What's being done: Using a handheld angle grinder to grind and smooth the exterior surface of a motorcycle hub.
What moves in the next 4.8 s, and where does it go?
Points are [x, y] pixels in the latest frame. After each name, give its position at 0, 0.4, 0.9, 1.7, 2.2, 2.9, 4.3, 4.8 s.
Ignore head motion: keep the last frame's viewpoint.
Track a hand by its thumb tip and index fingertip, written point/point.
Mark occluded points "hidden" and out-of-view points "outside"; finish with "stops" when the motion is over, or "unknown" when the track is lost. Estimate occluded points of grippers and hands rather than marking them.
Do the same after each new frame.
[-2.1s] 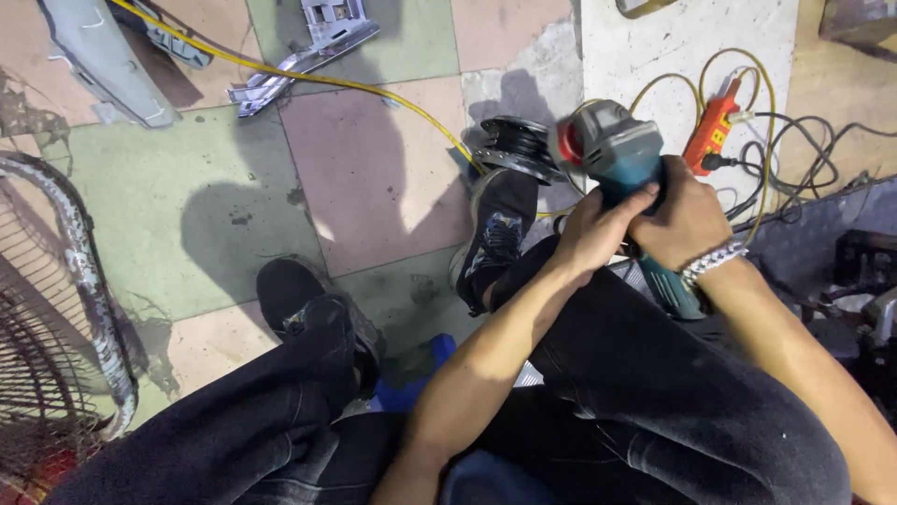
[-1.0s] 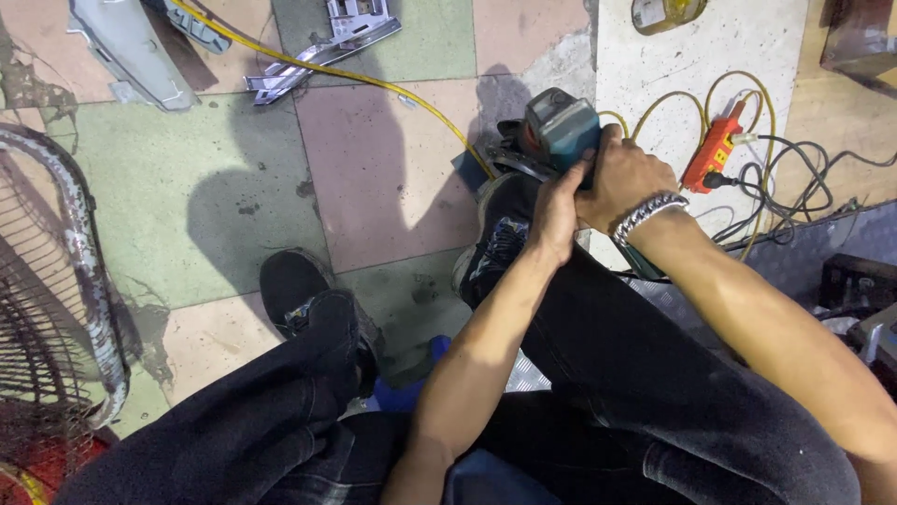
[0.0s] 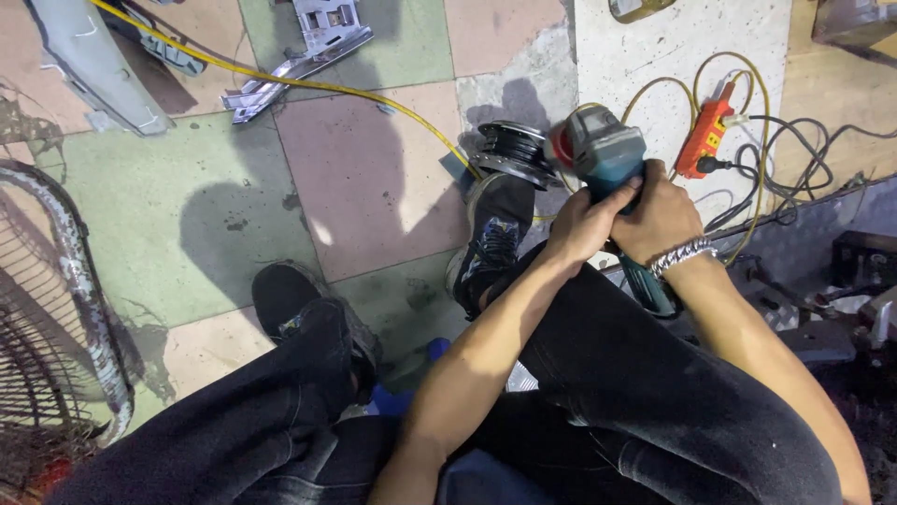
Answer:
teal angle grinder: [618, 189] [626, 195] [640, 232] [622, 228] [637, 251] [616, 246] [606, 234] [604, 230]
left hand: [642, 177]/[618, 201] [646, 186]/[624, 204] [660, 224]/[630, 255] [665, 224]/[613, 245] [487, 147]/[543, 111] [459, 169]/[491, 118] [632, 226]/[585, 240] [624, 226]/[574, 238]
right hand: [626, 190]/[636, 175] [639, 196]/[648, 185] [637, 230]/[645, 224] [623, 227]/[623, 224] [623, 254]/[628, 249] [606, 250]/[617, 238] [611, 227]/[611, 224] [610, 229]/[613, 219]

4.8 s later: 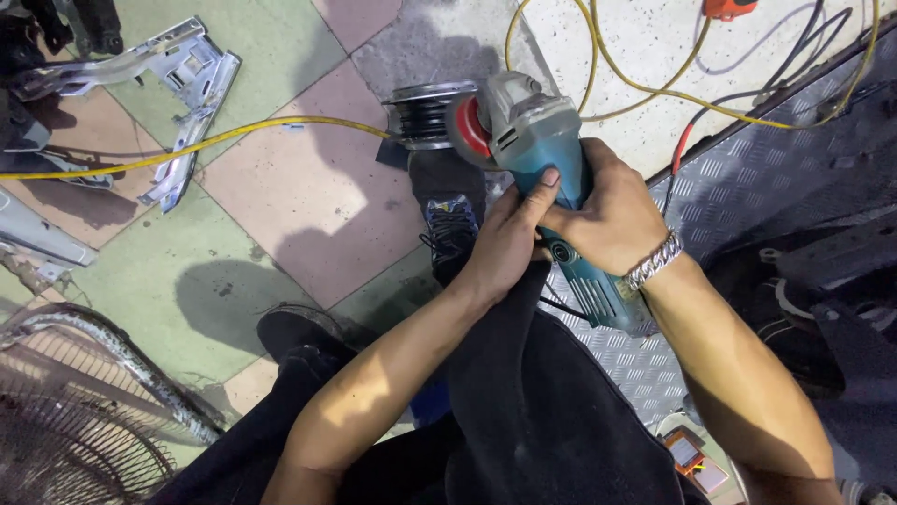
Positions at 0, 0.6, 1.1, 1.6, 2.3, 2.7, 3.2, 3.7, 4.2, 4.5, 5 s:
teal angle grinder: [552, 180] [533, 180] [530, 187] [547, 191] [585, 192] [572, 189] [572, 188] [570, 189] [557, 187] [545, 186] [542, 187]
left hand: [561, 177]/[541, 188] [533, 168]/[525, 182] [529, 171]/[537, 182] [549, 184]/[558, 189] [592, 174]/[577, 197] [578, 179]/[562, 194] [581, 178]/[561, 184] [578, 176]/[562, 190] [571, 174]/[561, 195] [553, 177]/[548, 190] [550, 184]/[545, 198]
right hand: [541, 189]/[568, 156] [517, 201]/[546, 159] [516, 186]/[545, 162] [537, 206]/[571, 157] [579, 195]/[597, 174] [564, 203]/[584, 173] [564, 201]/[584, 165] [566, 195]/[585, 161] [558, 193]/[573, 159] [553, 190]/[568, 150] [546, 204]/[567, 152]

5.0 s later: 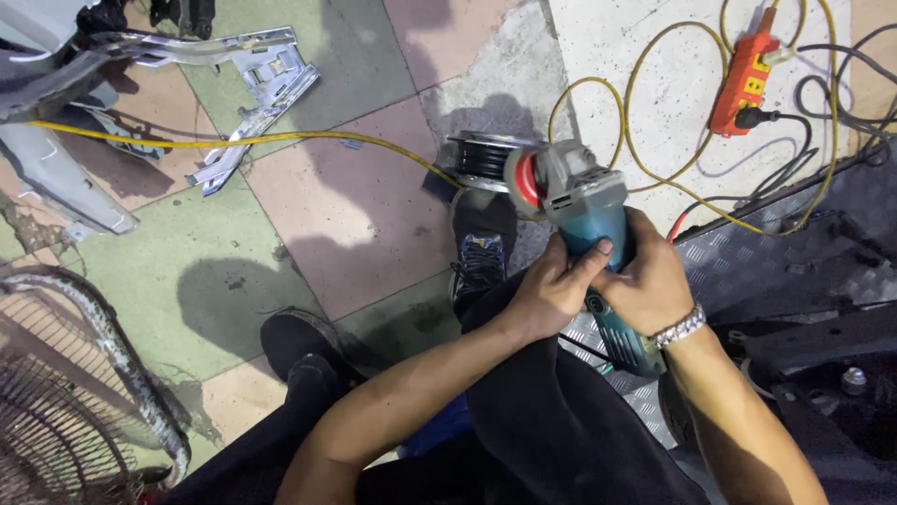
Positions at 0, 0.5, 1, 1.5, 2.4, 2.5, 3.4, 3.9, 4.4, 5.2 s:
teal angle grinder: [596, 238] [629, 245] [634, 290] [632, 288] [610, 251] [609, 247] [588, 236] [588, 230] [571, 225] [535, 217]
black and silver motorcycle hub: [489, 161] [489, 161] [513, 172] [510, 151] [483, 164] stops
left hand: [624, 239]/[595, 249] [639, 276]/[602, 274] [485, 204]/[509, 117] [470, 188]/[486, 120] [596, 275]/[549, 297] [652, 255]/[621, 267] [593, 215]/[584, 240] [594, 215]/[584, 235] [582, 209]/[581, 226] [524, 210]/[537, 215]
right hand: [595, 254]/[614, 212] [604, 267]/[626, 221] [618, 306]/[631, 281] [622, 298]/[621, 273] [586, 256]/[604, 233] [590, 255]/[602, 238] [567, 239]/[589, 216] [569, 243]/[595, 207] [556, 251]/[586, 205] [527, 250]/[563, 188]

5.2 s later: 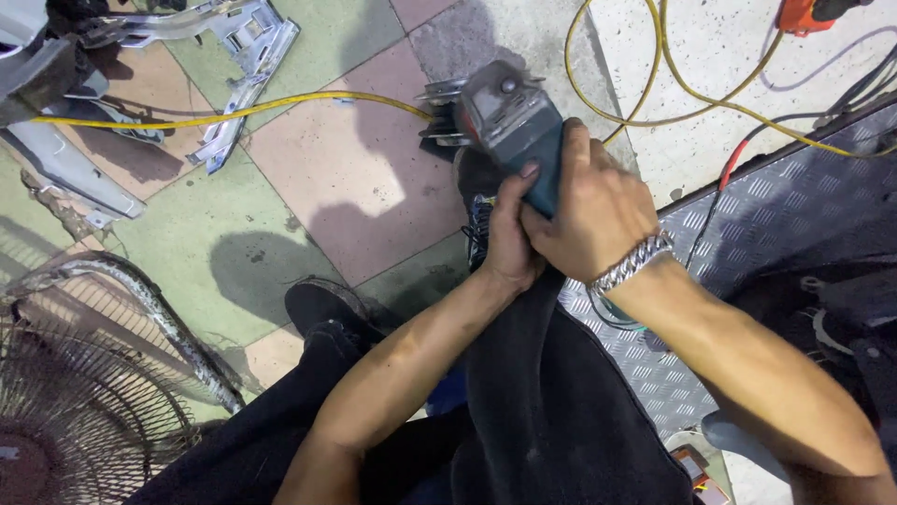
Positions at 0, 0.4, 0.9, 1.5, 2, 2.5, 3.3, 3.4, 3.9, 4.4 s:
teal angle grinder: [542, 168] [610, 185] [569, 172] [588, 182] [568, 182] [566, 176] [634, 196] [638, 201] [623, 186] [620, 185]
left hand: [529, 162]/[549, 166] [607, 183]/[630, 190] [561, 157]/[565, 170] [610, 165]/[599, 176] [572, 166]/[573, 179] [564, 172]/[580, 168] [638, 197]/[655, 188] [653, 188]/[656, 192] [630, 167]/[635, 169] [658, 161]/[621, 174]
right hand: [531, 209]/[573, 130] [591, 214]/[631, 149] [550, 197]/[584, 140] [573, 198]/[604, 154] [553, 198]/[588, 138] [554, 199]/[583, 146] [626, 217]/[649, 162] [636, 210]/[647, 165] [613, 190]/[628, 143] [606, 182]/[622, 162]

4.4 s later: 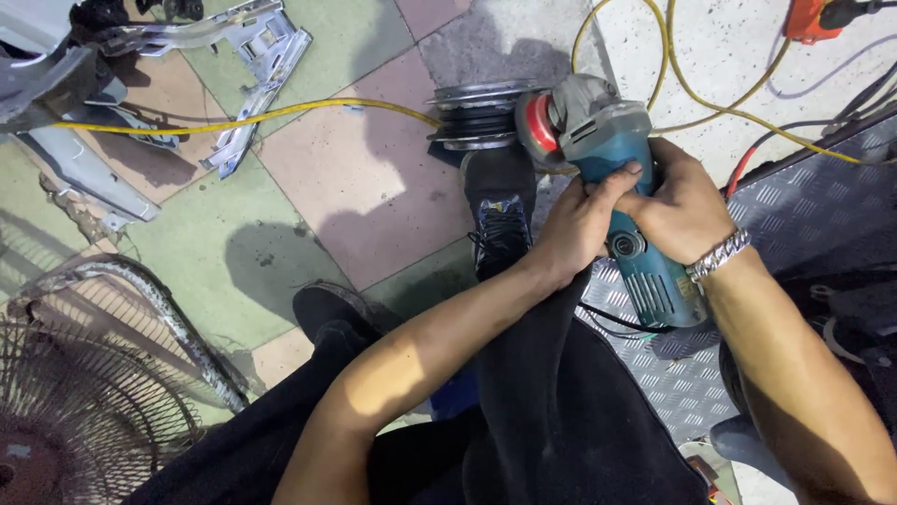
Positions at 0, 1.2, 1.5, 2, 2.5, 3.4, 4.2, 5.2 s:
teal angle grinder: [619, 187] [623, 187] [621, 191] [618, 190] [618, 189] [601, 186] [570, 183] [567, 184]
left hand: [654, 161]/[622, 175] [665, 166]/[627, 176] [662, 170]/[629, 181] [621, 185]/[639, 182] [642, 170]/[612, 179] [616, 180]/[588, 183] [573, 176]/[567, 176] [566, 186]/[569, 176]
right hand: [606, 184]/[622, 163] [614, 186]/[631, 166] [620, 179]/[629, 170] [618, 175]/[629, 167] [611, 188]/[629, 168] [590, 197]/[618, 153] [564, 200]/[588, 142] [559, 205]/[587, 140]

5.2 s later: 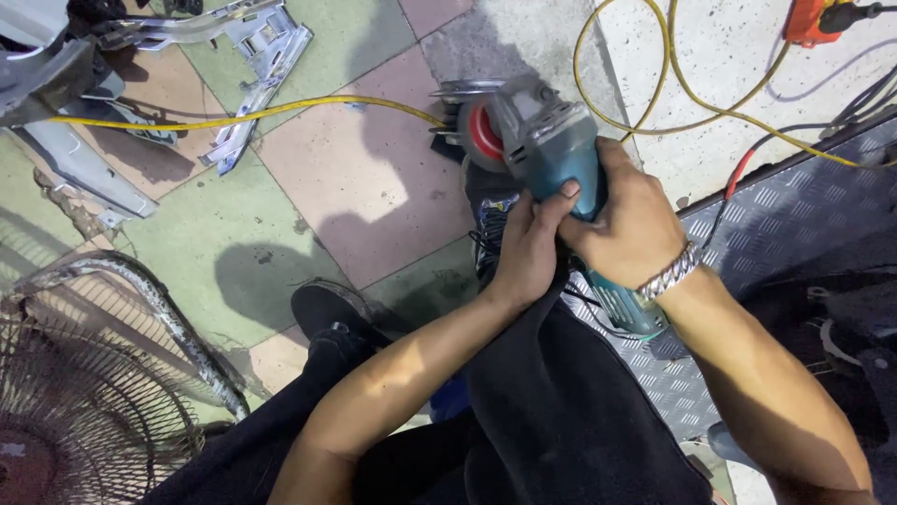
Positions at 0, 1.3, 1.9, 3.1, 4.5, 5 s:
teal angle grinder: [570, 188] [661, 235] [628, 205] [594, 183] [570, 177] [574, 185]
black and silver motorcycle hub: [457, 114] [487, 118] stops
left hand: [570, 190]/[571, 180] [442, 168]/[453, 95] [576, 241]/[545, 258] [582, 159]/[583, 179] [560, 168]/[569, 177] [565, 178]/[569, 176]
right hand: [563, 210]/[590, 145] [637, 244]/[673, 209] [604, 218]/[637, 175] [568, 188]/[601, 153] [558, 206]/[595, 144] [559, 206]/[596, 154]

